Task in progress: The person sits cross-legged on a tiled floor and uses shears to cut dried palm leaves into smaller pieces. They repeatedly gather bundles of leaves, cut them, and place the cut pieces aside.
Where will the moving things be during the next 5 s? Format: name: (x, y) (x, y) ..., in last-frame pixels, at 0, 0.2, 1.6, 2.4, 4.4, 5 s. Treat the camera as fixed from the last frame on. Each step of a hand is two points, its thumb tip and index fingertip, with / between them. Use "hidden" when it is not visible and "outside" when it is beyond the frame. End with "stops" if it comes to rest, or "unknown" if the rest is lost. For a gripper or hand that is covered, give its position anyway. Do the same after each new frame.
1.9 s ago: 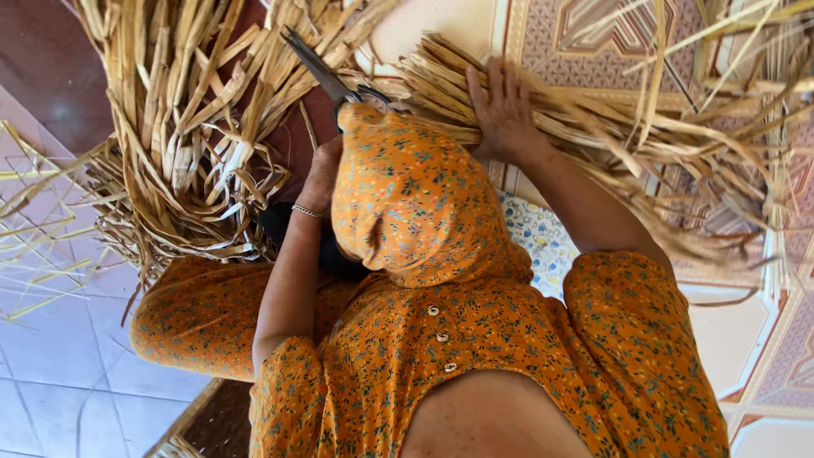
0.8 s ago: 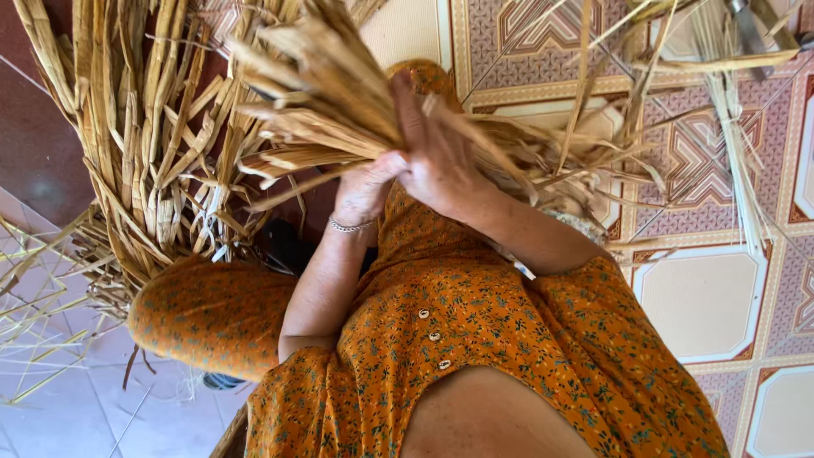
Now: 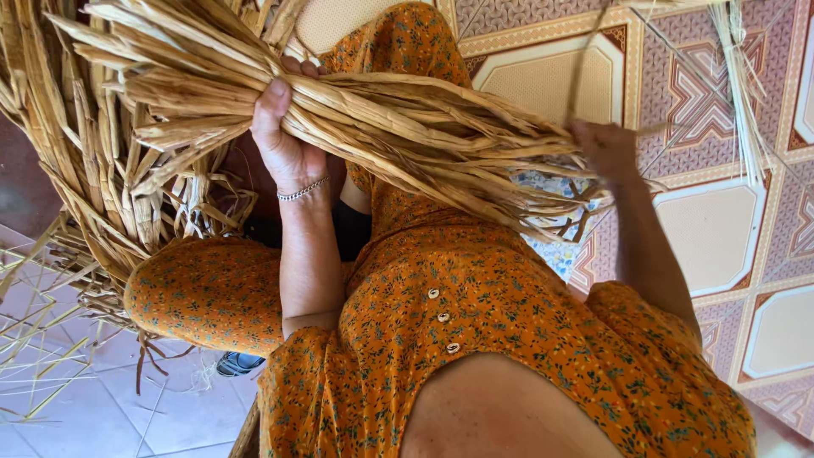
black-handled metal shears: (266, 84) (266, 84) (266, 84) (266, 84) (276, 95) (280, 92)
bundle of dried palm leaves: (356, 114) (357, 128) (566, 74) (574, 64) (562, 49) (562, 49)
left hand: (285, 90)/(285, 65) (280, 95)/(283, 71) (525, 1)/outside outside (207, 100)/(194, 111) (191, 77)/(186, 74)
right hand: (578, 123)/(574, 129) (636, 111)/(666, 85) (699, 158)/(708, 123) (546, 167)/(540, 148) (312, 118)/(300, 91) (300, 114)/(293, 79)

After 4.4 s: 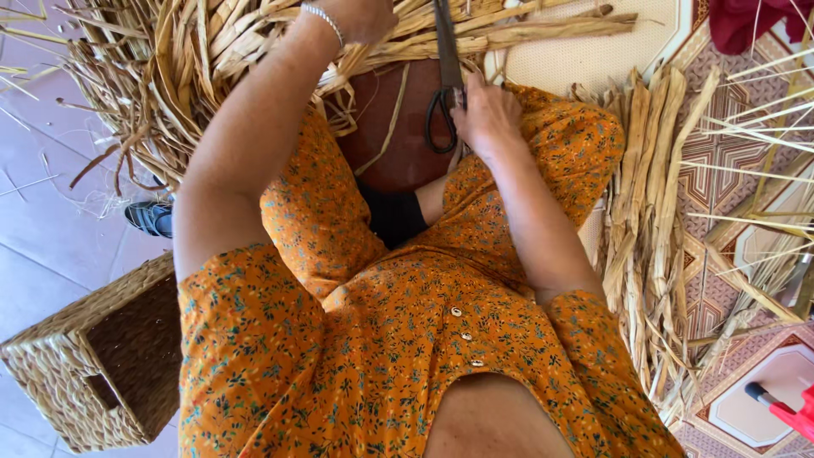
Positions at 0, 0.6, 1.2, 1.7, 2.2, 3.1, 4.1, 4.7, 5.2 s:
black-handled metal shears: (450, 74) (453, 70) outside (530, 4) (533, 13) (612, 4) outside (580, 22) (575, 17)
left hand: (391, 21)/(371, 16) outside outside outside outside (455, 6)/outside outside outside outside
right hand: (459, 115)/(471, 91) (455, 104)/(474, 77) (552, 38)/(510, 18) (524, 45)/(509, 14) (521, 44)/(519, 9) (610, 29)/(567, 14) (603, 20)/(579, 7) (539, 41)/(574, 13) (553, 53)/(539, 25)

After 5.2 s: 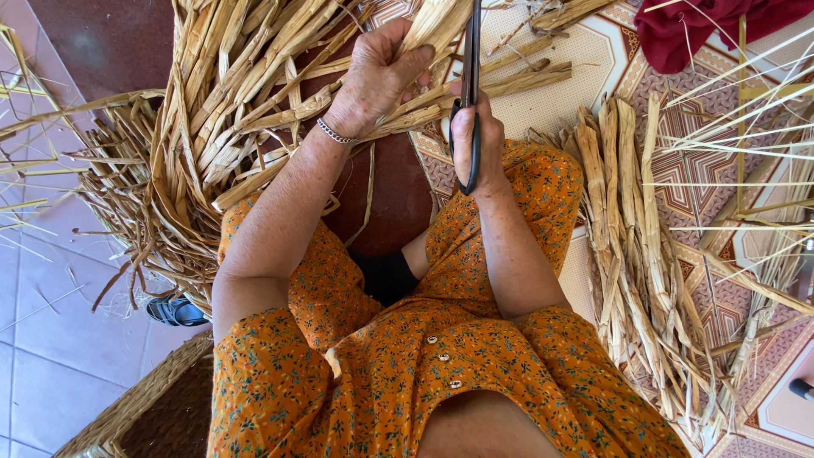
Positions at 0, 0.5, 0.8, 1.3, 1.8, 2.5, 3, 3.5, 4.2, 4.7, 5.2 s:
black-handled metal shears: (469, 83) (531, 73) (522, 74) (461, 78) (461, 76) (490, 71) (489, 66) (452, 67) (457, 73) (495, 64) (485, 61)
handful of dried palm leaf strips: (426, 32) (389, 39) (408, 61) (388, 43) (397, 44) (374, 36) (396, 15) (353, 37) (391, 45) (371, 14) (391, 8)
left hand: (432, 52)/(437, 46) (400, 52)/(381, 38) (402, 84)/(394, 77) (413, 48)/(413, 46) (421, 54)/(421, 48) (392, 33)/(390, 28) (396, 24)/(379, 22) (377, 33)/(380, 30) (412, 61)/(415, 58) (398, 23)/(388, 17) (406, 23)/(395, 11)
right hand: (467, 110)/(455, 89) (545, 82)/(500, 75) (534, 84)/(492, 77) (459, 98)/(446, 88) (460, 96)/(447, 88) (487, 86)/(462, 86) (490, 81)/(465, 84) (453, 92)/(438, 83) (456, 96)/(443, 88) (493, 85)/(464, 82) (483, 80)/(461, 81)

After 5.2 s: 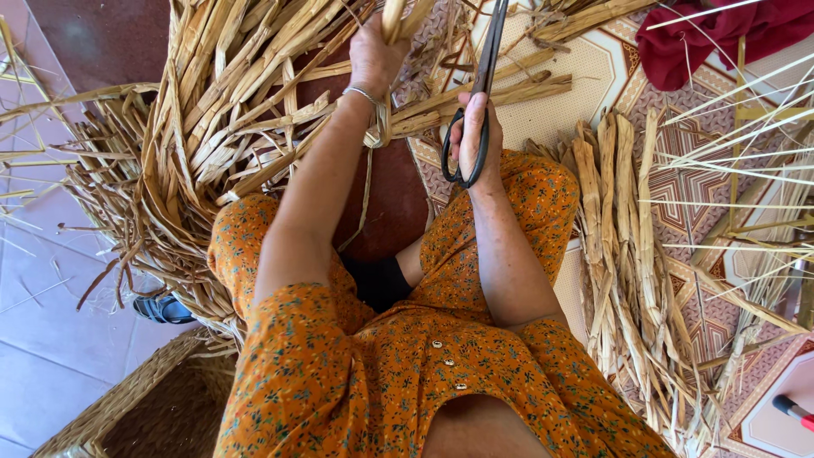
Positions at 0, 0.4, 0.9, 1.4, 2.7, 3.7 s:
black-handled metal shears: (482, 79) (462, 82) (462, 86) (566, 96) (517, 88) (596, 106)
handful of dried palm leaf strips: (394, 25) (382, 45) (395, 59) (406, 72) (401, 85) (429, 65)
left hand: (408, 40)/(398, 28) (407, 64)/(405, 57) (419, 76)/(416, 65) (437, 76)/(423, 53) (423, 115)/(423, 101) (457, 79)/(453, 67)
right hand: (480, 97)/(459, 97) (459, 105)/(447, 91) (459, 110)/(446, 101) (569, 112)/(534, 88) (517, 107)/(499, 85) (592, 130)/(561, 91)

